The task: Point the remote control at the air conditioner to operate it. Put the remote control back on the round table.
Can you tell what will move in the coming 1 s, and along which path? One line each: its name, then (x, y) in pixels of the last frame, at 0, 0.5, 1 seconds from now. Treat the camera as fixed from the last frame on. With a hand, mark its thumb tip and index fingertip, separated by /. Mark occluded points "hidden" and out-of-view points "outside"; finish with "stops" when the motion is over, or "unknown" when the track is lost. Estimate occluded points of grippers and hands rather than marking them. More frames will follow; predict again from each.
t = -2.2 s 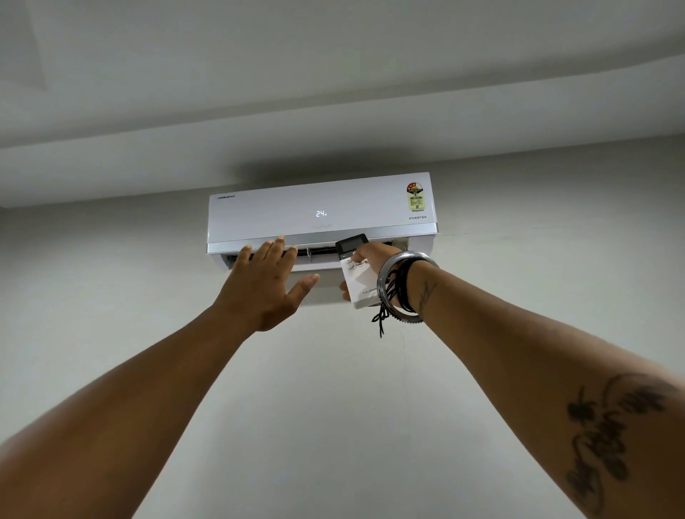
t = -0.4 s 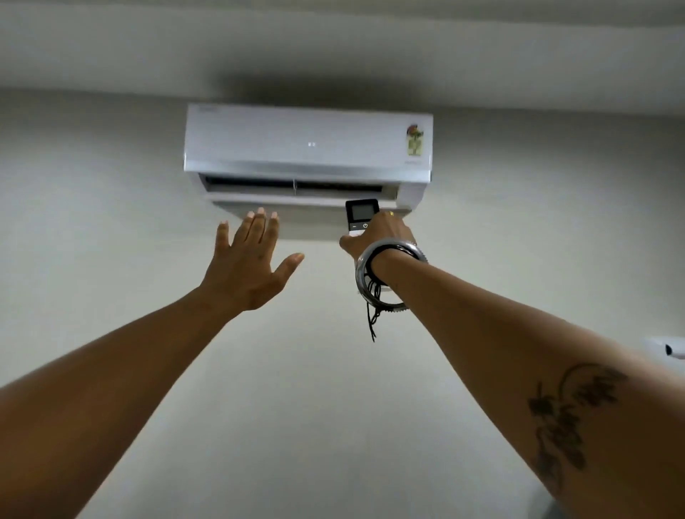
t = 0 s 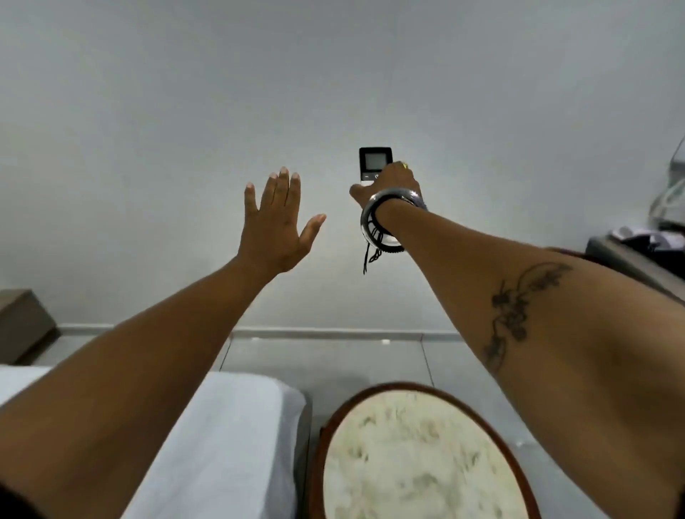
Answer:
white and black remote control: (378, 187) (396, 417) (400, 461)
left hand: (320, 225)/(296, 189) (352, 398)/(337, 372) (357, 448)/(342, 429)
right hand: (364, 194)/(382, 186) (381, 419)/(402, 417) (388, 461)/(406, 466)

